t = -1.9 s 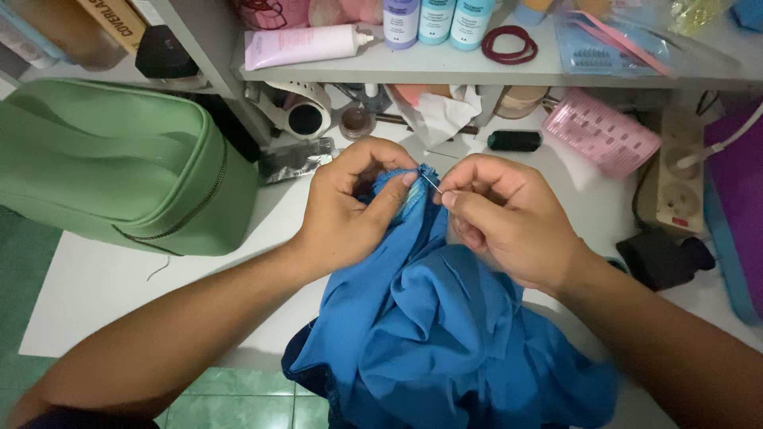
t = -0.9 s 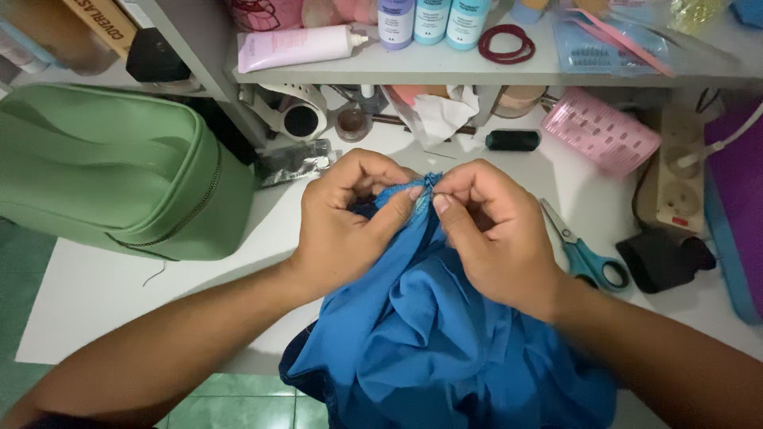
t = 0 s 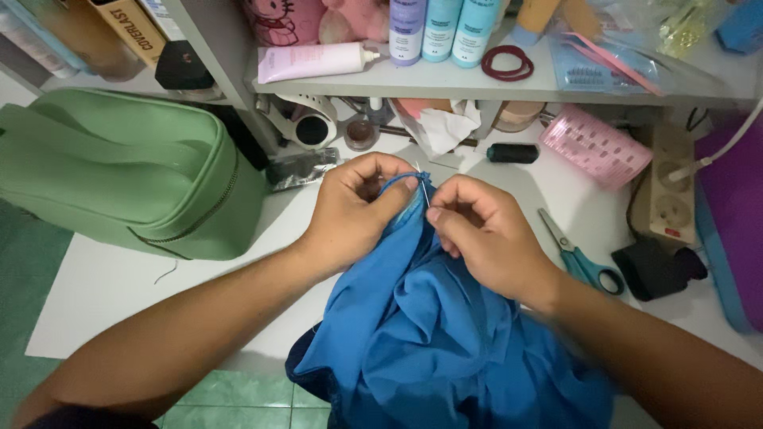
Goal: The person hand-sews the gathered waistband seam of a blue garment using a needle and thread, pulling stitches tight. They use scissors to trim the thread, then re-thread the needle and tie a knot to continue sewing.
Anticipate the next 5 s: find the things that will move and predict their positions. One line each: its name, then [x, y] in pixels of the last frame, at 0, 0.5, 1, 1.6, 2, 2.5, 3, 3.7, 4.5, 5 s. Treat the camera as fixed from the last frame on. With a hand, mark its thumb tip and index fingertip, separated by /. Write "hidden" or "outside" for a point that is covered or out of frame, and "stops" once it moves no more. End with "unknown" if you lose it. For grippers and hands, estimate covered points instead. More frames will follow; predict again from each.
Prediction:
blue garment: [435, 322] [434, 323] [435, 326] [434, 327] [437, 332] [435, 336] [435, 335] [444, 342] stops
sewing needle: [424, 193] [430, 194] [437, 185] [450, 170] [486, 139] [470, 152] [478, 142] [460, 163] [430, 191] [450, 218]
left hand: [414, 187]/[416, 178] [421, 197]/[427, 191] [425, 202]/[433, 197] [429, 206]/[435, 203] [436, 216]/[444, 214] [440, 246]/[441, 234] [440, 231]/[437, 221] [433, 205]/[437, 201] [420, 188]/[428, 189] [439, 229]/[444, 227]
right hand: [431, 215]/[433, 220] [435, 205]/[440, 212] [453, 187]/[448, 182] [458, 180]/[455, 179] [492, 149]/[484, 152] [473, 163]/[469, 166] [483, 161]/[479, 154] [471, 164]/[469, 158] [585, 305]/[603, 281] [588, 298]/[597, 274]

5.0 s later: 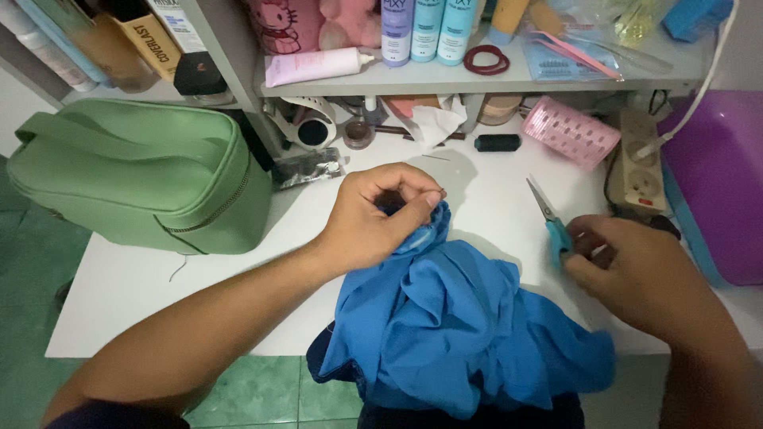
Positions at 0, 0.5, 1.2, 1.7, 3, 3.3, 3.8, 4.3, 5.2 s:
teal-handled scissors: [554, 229] [536, 271] [511, 259] [523, 245] stops
sewing needle: [442, 192] [450, 202] [452, 204] [439, 186] [408, 158] [411, 155] [420, 161] [417, 168] [453, 141]
left hand: [433, 202]/[437, 201] [441, 212]/[445, 208] [443, 213]/[449, 212] [430, 194]/[438, 190] [396, 160]/[402, 162] [394, 163]/[401, 154] [404, 171]/[409, 164] [398, 174]/[400, 172] [366, 137]/[364, 128]
right hand: [573, 265]/[580, 245] [565, 290]/[516, 253] [548, 270]/[504, 246] [548, 264]/[517, 235] [422, 186]/[414, 171] [432, 170]/[424, 160] [433, 170]/[429, 157] [435, 179]/[429, 165] [458, 148]/[452, 140]

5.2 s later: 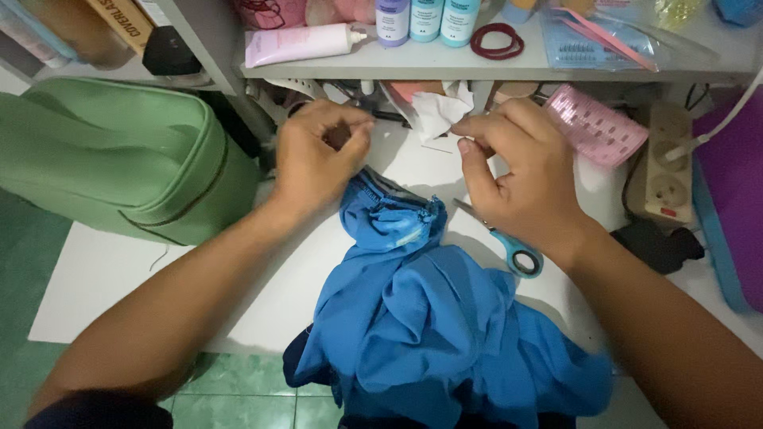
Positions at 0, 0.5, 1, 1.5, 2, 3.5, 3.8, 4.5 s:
blue garment: [429, 322] [432, 320] [429, 317] [415, 279] [432, 274] [468, 318] [443, 306] [474, 296]
left hand: [365, 125]/[362, 115] [379, 210]/[394, 177] [363, 219]/[382, 184] [254, 24]/outside outside [390, 180]/[291, 118] [327, 134]/[295, 117] [424, 365]/[356, 311]
right hand: [465, 143]/[457, 134] [461, 163]/[434, 166] [428, 210]/[419, 195] [457, 144]/[444, 142] [463, 128]/[471, 127] unknown

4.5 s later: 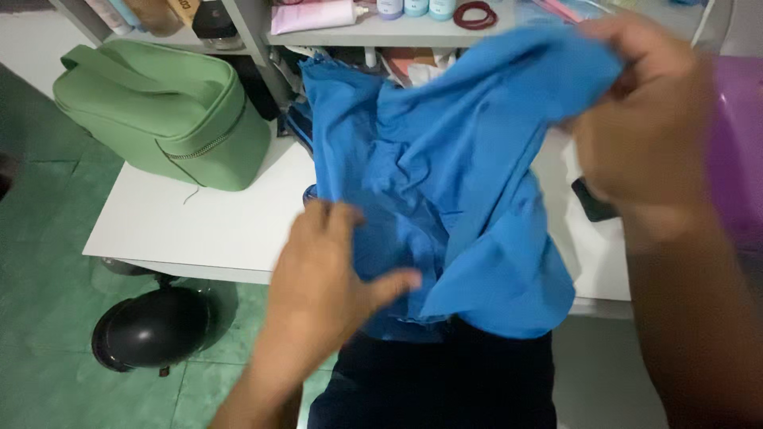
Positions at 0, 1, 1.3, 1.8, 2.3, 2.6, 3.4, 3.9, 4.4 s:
blue garment: [441, 197] [390, 185] [406, 186] [385, 157] [386, 158] [383, 155] [398, 154] stops
sewing needle: hidden hidden hidden [437, 88] [432, 91] [427, 111] [412, 166] stops
left hand: [405, 271]/[352, 221] [355, 130]/[348, 119] [363, 160]/[337, 173] [385, 224]/[375, 210] [358, 203]/[369, 192] [357, 198]/[368, 189] [387, 214]/[385, 194] [375, 207]/[367, 193] [388, 227]/[389, 203]
right hand: [555, 62]/[550, 66] [434, 204]/[427, 180] [469, 133]/[468, 124] [441, 113]/[443, 109] [434, 127]/[436, 117] [423, 160]/[430, 140] [412, 205]/[410, 188] [418, 198]/[415, 187] [412, 203]/[412, 188]

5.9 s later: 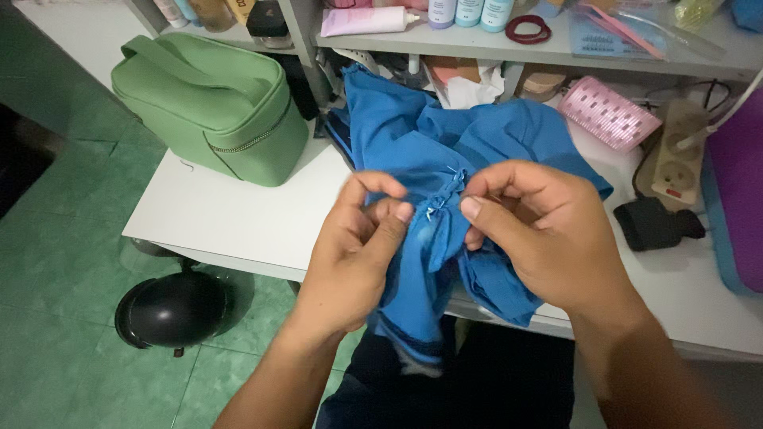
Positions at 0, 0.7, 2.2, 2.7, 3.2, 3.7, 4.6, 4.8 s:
blue garment: [453, 185] [442, 186] [428, 182] [455, 193] [462, 208] [448, 210] [362, 175] [374, 193]
teal-handled scissors: hidden hidden hidden hidden hidden hidden [442, 200] [454, 188]
sewing needle: [470, 167] [487, 122] [485, 108] [462, 188] hidden hidden hidden hidden
left hand: [405, 211]/[404, 197] [391, 200]/[390, 203] [400, 107]/[389, 103] [395, 200]/[398, 183] [450, 186]/[440, 120] [431, 160]/[397, 153] [306, 35]/[293, 28] [387, 73]/[355, 68]
right hand: [469, 207]/[464, 200] [459, 191]/[464, 146] [489, 151]/[478, 126] [481, 225]/[457, 213] [602, 131]/[589, 118] [535, 137]/[538, 121] [468, 220]/[465, 183] [446, 245]/[448, 219]

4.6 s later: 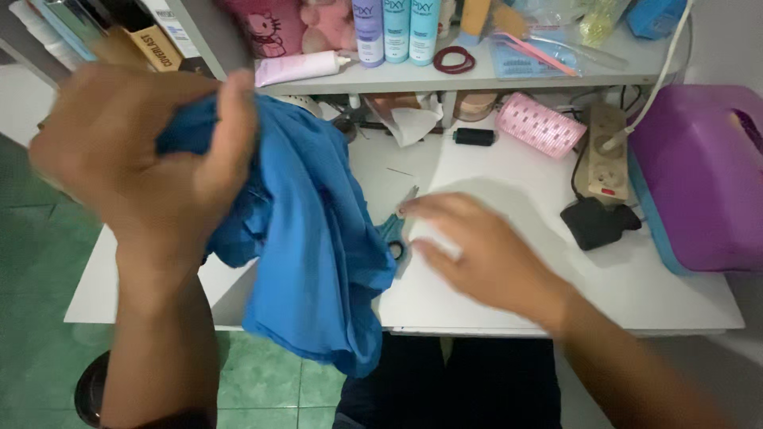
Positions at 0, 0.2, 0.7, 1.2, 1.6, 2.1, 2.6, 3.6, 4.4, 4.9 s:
blue garment: [304, 226] [319, 241] [365, 250] [365, 246] [368, 253] [409, 238] [410, 243] [388, 268] stops
teal-handled scissors: [392, 229] [402, 215] [484, 199] stops
sewing needle: hidden hidden hidden [462, 216] hidden hidden hidden [457, 145] [442, 120] [435, 127]
left hand: [224, 104]/[209, 100] [311, 128]/[281, 125] [435, 125]/[420, 156] [374, 172]/[371, 158] [378, 182]/[366, 164] [406, 188]/[401, 187] [386, 190]/[401, 167] [446, 167]/[450, 132] [425, 130]/[422, 124] [430, 137]/[429, 129]
right hand: [420, 244]/[411, 210] [404, 271]/[403, 244] [481, 207]/[481, 195] [437, 221]/[449, 195] [450, 234]/[450, 213] [495, 186]/[494, 177] [506, 120]/[486, 115] [472, 144]/[465, 144] [457, 154]/[453, 155] [457, 157]/[466, 129]

